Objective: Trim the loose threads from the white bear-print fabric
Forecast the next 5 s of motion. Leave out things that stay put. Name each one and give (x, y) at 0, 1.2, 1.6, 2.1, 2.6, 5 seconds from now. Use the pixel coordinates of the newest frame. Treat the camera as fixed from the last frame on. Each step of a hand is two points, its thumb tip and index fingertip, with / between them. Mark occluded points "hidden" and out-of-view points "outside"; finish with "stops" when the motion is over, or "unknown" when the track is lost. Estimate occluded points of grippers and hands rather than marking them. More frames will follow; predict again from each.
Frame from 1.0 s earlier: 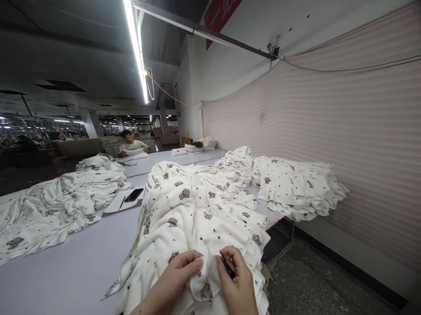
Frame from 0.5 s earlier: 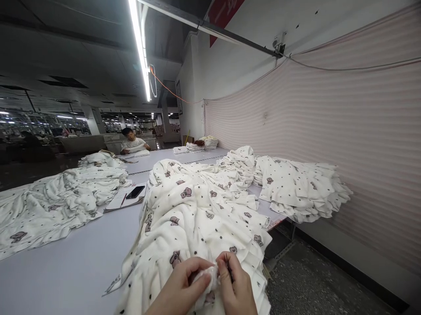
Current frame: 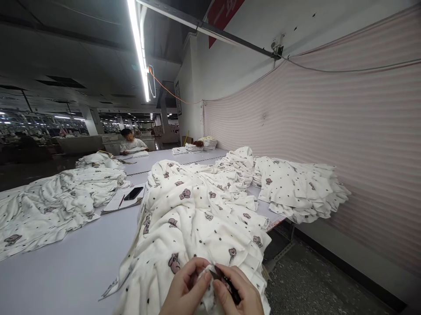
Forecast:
black thread snips: (227, 283) (229, 286) (236, 281) (232, 283) (258, 263) (234, 284)
left hand: (211, 270)/(212, 270) (215, 276)/(221, 272) (216, 278)/(219, 269) (217, 282)/(222, 280) unknown
right hand: (216, 281)/(213, 270) (221, 283)/(217, 267) (226, 280)/(221, 265) (229, 286)/(223, 272) (247, 257)/(250, 253) (222, 282)/(220, 266)

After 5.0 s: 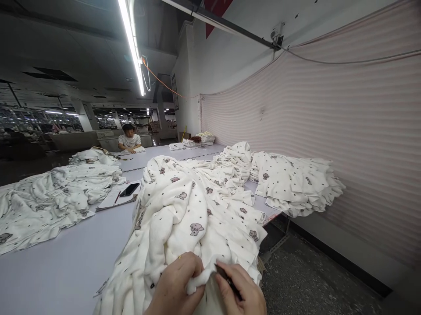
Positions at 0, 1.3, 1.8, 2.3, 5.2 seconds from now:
black thread snips: (228, 281) (228, 274) (239, 280) (223, 280) hidden
white bear-print fabric: (181, 241) (181, 241) (183, 242) (181, 241) (160, 232)
left hand: (195, 282)/(197, 284) (208, 272)/(208, 265) (208, 286)/(217, 282) (207, 266)/(209, 275) (179, 258)/(181, 232)
right hand: (216, 279)/(215, 263) (213, 269)/(210, 254) (223, 272)/(221, 287) (214, 281)/(210, 266) unknown

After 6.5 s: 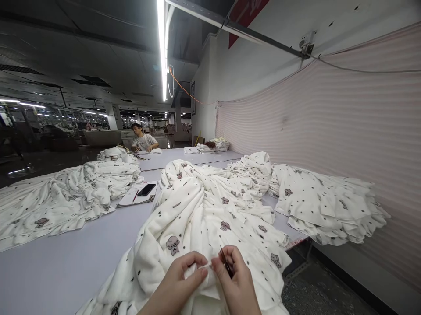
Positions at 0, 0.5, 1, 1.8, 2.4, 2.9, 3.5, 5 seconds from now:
black thread snips: (227, 263) (223, 275) (239, 260) (226, 261) (214, 261) (209, 259) (207, 271) (198, 262)
white bear-print fabric: (187, 241) (187, 241) (167, 239) (164, 247) (181, 231) (180, 232) (179, 236) (171, 237)
left hand: (207, 266)/(207, 270) (212, 269)/(210, 274) (153, 195)/(157, 199) (147, 196)/(150, 190) (170, 246)/(169, 246) (180, 257)/(187, 256) (178, 263)/(189, 256) (177, 260)/(179, 254)
right hand: (217, 258)/(219, 262) (212, 271)/(208, 271) (233, 260)/(233, 254) unknown

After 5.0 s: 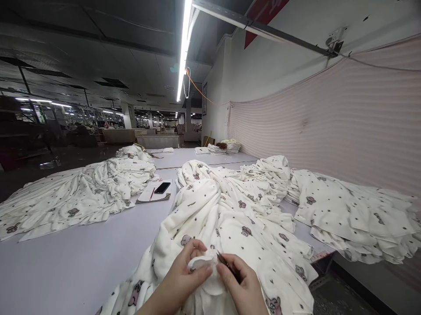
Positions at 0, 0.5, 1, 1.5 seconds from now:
black thread snips: (230, 267) (233, 278) (236, 291) (241, 307)
white bear-print fabric: (201, 238) (201, 237) (199, 241) (194, 244)
left hand: (211, 263)/(209, 257) (199, 277)/(206, 281) (201, 284)/(210, 291) (203, 282)/(209, 294)

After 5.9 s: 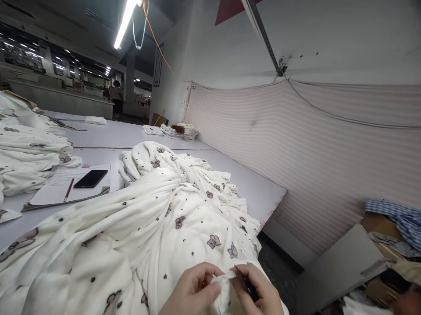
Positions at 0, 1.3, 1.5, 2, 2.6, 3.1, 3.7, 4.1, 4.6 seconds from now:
black thread snips: (246, 283) outside outside outside (287, 301) (293, 297) (282, 290) outside hidden
white bear-print fabric: (174, 245) (249, 278) (248, 274) (255, 272) (251, 271) (260, 271) (234, 272) (231, 277) (240, 281)
left hand: (222, 282)/(223, 281) outside outside (303, 312)/(296, 313) (290, 270)/(277, 254) (264, 260)/(254, 253) outside/(262, 306) (267, 309)/outside (276, 309)/outside

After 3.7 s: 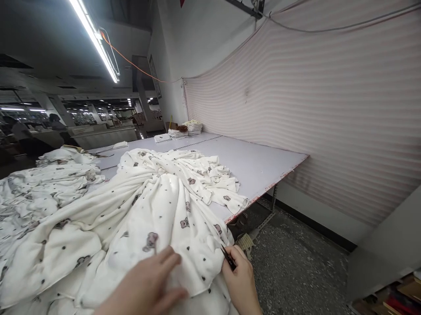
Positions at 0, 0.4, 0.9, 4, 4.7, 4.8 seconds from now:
black thread snips: (228, 257) (235, 281) hidden (222, 306) (246, 268) (245, 263)
white bear-print fabric: (161, 241) (161, 244) (158, 247) (123, 268) (103, 280) (92, 286)
left hand: (179, 279)/(180, 267) (194, 271)/(197, 279) (192, 269)/(195, 279) (21, 217)/(32, 205) outside outside
right hand: (225, 255)/(220, 256) (227, 282)/(225, 266) unknown

